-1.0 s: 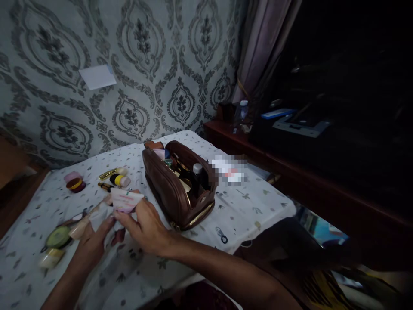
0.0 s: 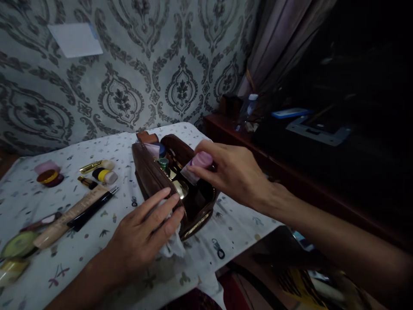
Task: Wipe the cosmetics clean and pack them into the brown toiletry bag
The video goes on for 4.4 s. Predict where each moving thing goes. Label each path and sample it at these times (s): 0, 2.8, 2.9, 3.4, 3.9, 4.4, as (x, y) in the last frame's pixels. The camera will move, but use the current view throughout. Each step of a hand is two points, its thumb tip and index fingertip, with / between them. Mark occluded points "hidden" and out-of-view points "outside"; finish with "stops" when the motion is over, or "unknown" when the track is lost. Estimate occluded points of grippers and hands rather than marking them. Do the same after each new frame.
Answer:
white and pink lotion tube: (197, 166) (183, 172) stops
gold cosmetic bottle: (91, 166) (91, 166) (91, 166) (96, 164) (81, 179) (63, 199)
left hand: (166, 227)/(183, 210) (40, 227)/(60, 203) (38, 217)/(53, 198) (96, 168)/(94, 163) unknown
right hand: (191, 166)/(197, 160) (107, 279)/(108, 298) (98, 277)/(102, 295) (100, 238)/(100, 249) (99, 235)/(99, 243) (98, 237)/(100, 245)

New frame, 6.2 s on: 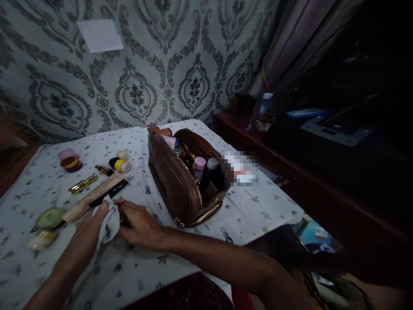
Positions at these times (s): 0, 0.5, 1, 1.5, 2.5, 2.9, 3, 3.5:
white wipe: (110, 220) (107, 216) (101, 209) (99, 210) hidden hidden hidden hidden
gold cosmetic bottle: (83, 183) (83, 183) (83, 183) (83, 183) (83, 183) (83, 183) (79, 180) (76, 172)
pink lip gloss with silver cap: hidden (131, 199) (123, 198) (118, 195) stops
left hand: (109, 199)/(120, 203) (107, 200)/(114, 211) (100, 197)/(105, 198) (102, 199)/(104, 198) (79, 186)/(85, 175) (58, 177)/(64, 171) (75, 183)/(81, 175) (83, 178)/(84, 178)
right hand: (114, 229)/(114, 223) (115, 205)/(120, 196) (116, 209)/(125, 187) (116, 208)/(124, 187) (113, 211)/(117, 201) (113, 211)/(116, 201) (113, 211)/(116, 202) (110, 214)/(110, 208)

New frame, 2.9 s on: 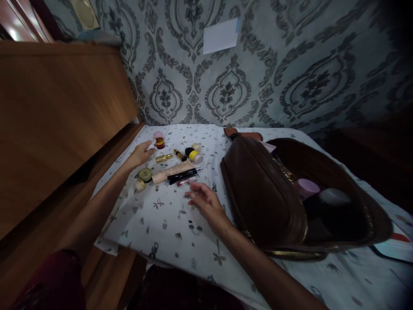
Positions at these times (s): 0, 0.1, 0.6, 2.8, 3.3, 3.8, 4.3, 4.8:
gold cosmetic bottle: (164, 158) (166, 156) (167, 150) (186, 196) (181, 200) (292, 188) (341, 203) (334, 202)
left hand: (155, 150)/(158, 146) (162, 157)/(165, 153) (169, 156)/(168, 156) unknown
right hand: (189, 191)/(189, 185) (189, 192)/(189, 185) (188, 193)/(186, 188) (179, 205)/(179, 195) (172, 211)/(176, 193) (290, 217)/(286, 179) (351, 212)/(333, 198) (331, 211)/(313, 195)

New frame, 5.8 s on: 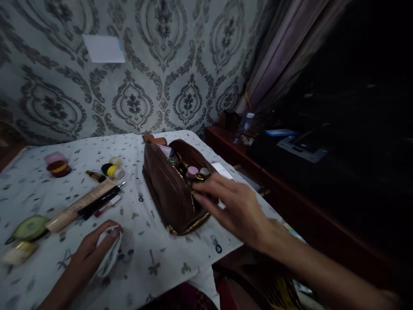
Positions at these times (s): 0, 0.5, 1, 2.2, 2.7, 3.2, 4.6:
white wipe: (109, 253) (88, 238) (71, 245) (71, 245) (75, 243) (80, 241) hidden
small jar with yellow lid: (116, 171) (116, 171) (116, 171) (115, 168) (109, 219) (107, 224) (97, 238)
left hand: (122, 228)/(123, 231) (93, 234)/(93, 230) (93, 195)/(94, 191) (119, 175)/(119, 168) (104, 232)/(101, 210) (76, 250)/(88, 229) unknown
right hand: (196, 196)/(190, 193) (113, 255)/(103, 248) (112, 235)/(103, 237) (115, 212)/(111, 208) (115, 209)/(112, 208) (105, 227)/(110, 213) (94, 255)/(98, 229)

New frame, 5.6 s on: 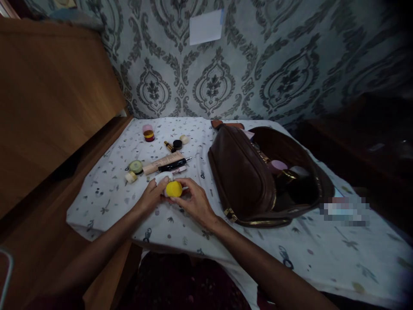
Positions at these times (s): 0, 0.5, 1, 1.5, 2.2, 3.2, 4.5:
small jar with yellow lid: (173, 189) (172, 186) (178, 183) (178, 192) stops
left hand: (171, 177)/(172, 183) (172, 173)/(168, 186) (162, 186)/(160, 169) (180, 192)/(179, 189) (182, 197)/(190, 184) (180, 199)/(183, 185) (180, 198)/(181, 187)
right hand: (172, 196)/(173, 182) (168, 194)/(171, 184) (172, 191)/(175, 180) (169, 204)/(168, 191) (173, 198)/(178, 189) (175, 198)/(180, 190) (173, 201)/(177, 192)

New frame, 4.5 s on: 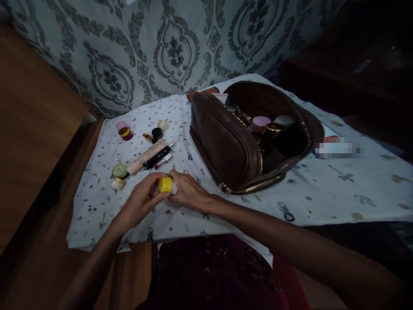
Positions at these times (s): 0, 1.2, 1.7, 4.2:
small jar with yellow lid: (167, 185) (167, 184) (168, 185) (316, 105)
left hand: (168, 191)/(167, 178) (168, 191)/(164, 174) (165, 188)/(165, 179) (187, 172)/(187, 169)
right hand: (165, 195)/(167, 184) (166, 196)/(166, 183) (166, 195)/(163, 178) (286, 129)/(271, 105)

